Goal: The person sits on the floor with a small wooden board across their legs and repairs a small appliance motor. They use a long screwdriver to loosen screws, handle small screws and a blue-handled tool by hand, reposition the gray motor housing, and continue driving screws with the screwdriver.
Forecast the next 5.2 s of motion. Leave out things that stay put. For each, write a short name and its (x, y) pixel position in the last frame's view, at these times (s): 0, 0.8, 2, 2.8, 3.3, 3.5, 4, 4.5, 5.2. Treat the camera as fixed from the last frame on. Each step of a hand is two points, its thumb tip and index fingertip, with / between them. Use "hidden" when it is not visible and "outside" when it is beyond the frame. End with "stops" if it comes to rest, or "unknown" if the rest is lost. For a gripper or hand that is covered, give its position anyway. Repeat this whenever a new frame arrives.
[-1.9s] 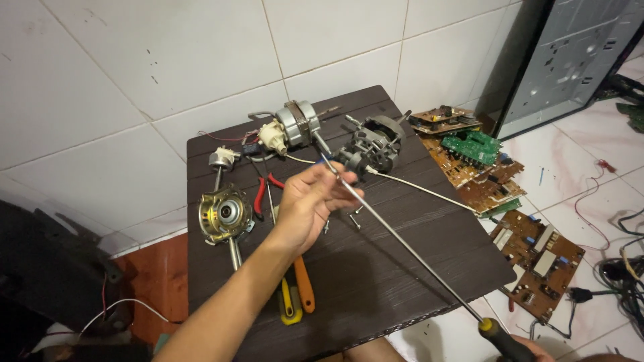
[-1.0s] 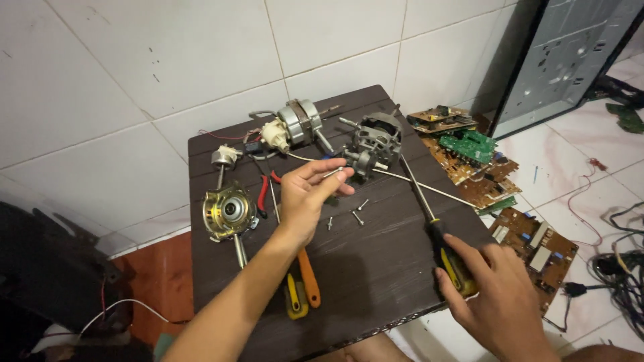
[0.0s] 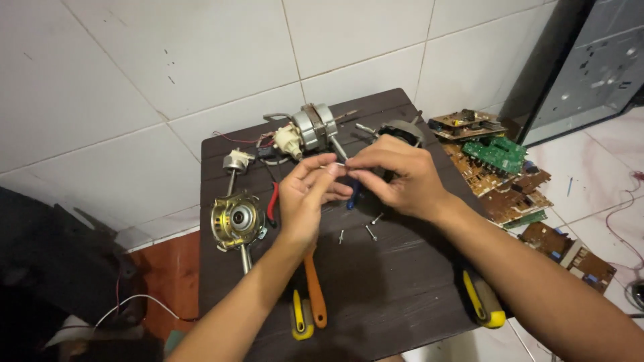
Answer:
small silver screw: (341, 166) (355, 177) (358, 191) (357, 177) stops
left hand: (331, 171)/(335, 162) (350, 176)/(345, 157) (356, 196)/(355, 179) (352, 181)/(354, 172) (352, 181)/(353, 170) (354, 183)/(355, 173) (352, 183)/(353, 172) (352, 181)/(352, 171) (356, 184)/(355, 174)
right hand: (356, 173)/(352, 160) (361, 187)/(360, 174) (367, 200)/(366, 189) (365, 181)/(373, 175) (370, 186)/(375, 173) (366, 186)/(370, 177) stops

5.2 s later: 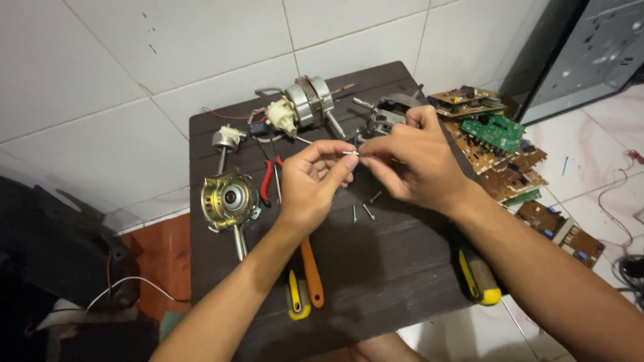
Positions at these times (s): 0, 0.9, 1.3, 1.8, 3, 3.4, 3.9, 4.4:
small silver screw: (351, 153) (353, 153) (352, 155) hidden (343, 198) stops
small silver screw: (375, 197) (375, 197) (375, 197) (372, 199) (352, 148) (356, 147) stops
left hand: (352, 161)/(351, 150) (352, 161)/(351, 152) (350, 162)/(350, 146) (343, 195)/(342, 188) (339, 152)/(345, 142) (340, 153)/(344, 143) stops
right hand: (363, 161)/(366, 149) (364, 159)/(366, 151) (369, 169)/(365, 156) (386, 203)/(375, 195) (364, 155)/(367, 144) (361, 159)/(365, 141) (367, 159)/(372, 151) (363, 162)/(368, 152)

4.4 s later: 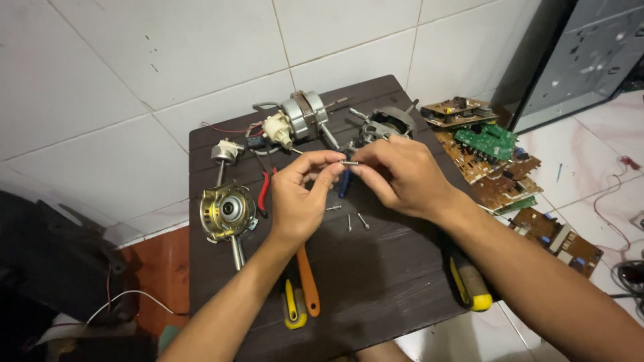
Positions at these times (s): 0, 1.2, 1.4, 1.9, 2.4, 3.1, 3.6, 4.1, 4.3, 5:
left hand: (339, 167)/(340, 157) (343, 170)/(342, 159) (344, 171)/(343, 160) (347, 172)/(345, 163) stops
right hand: (356, 173)/(360, 164) (360, 173)/(364, 171) (358, 174)/(368, 175) (358, 173)/(364, 175) (358, 173)/(364, 175) (361, 172)/(360, 164) (359, 172)/(364, 174) (359, 168)/(364, 173) (363, 173)/(363, 166) (360, 173)/(364, 179)

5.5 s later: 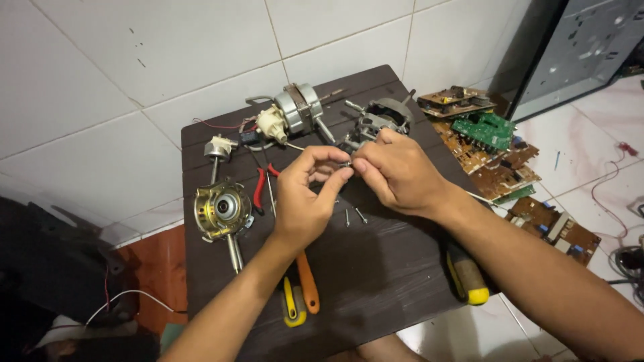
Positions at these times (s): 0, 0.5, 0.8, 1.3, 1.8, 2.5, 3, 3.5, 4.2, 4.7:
left hand: (350, 170)/(344, 156) (350, 179)/(339, 149) (349, 169)/(342, 158) (349, 175)/(338, 156) (352, 183)/(339, 146) (350, 178)/(337, 149) (348, 173)/(345, 158) stops

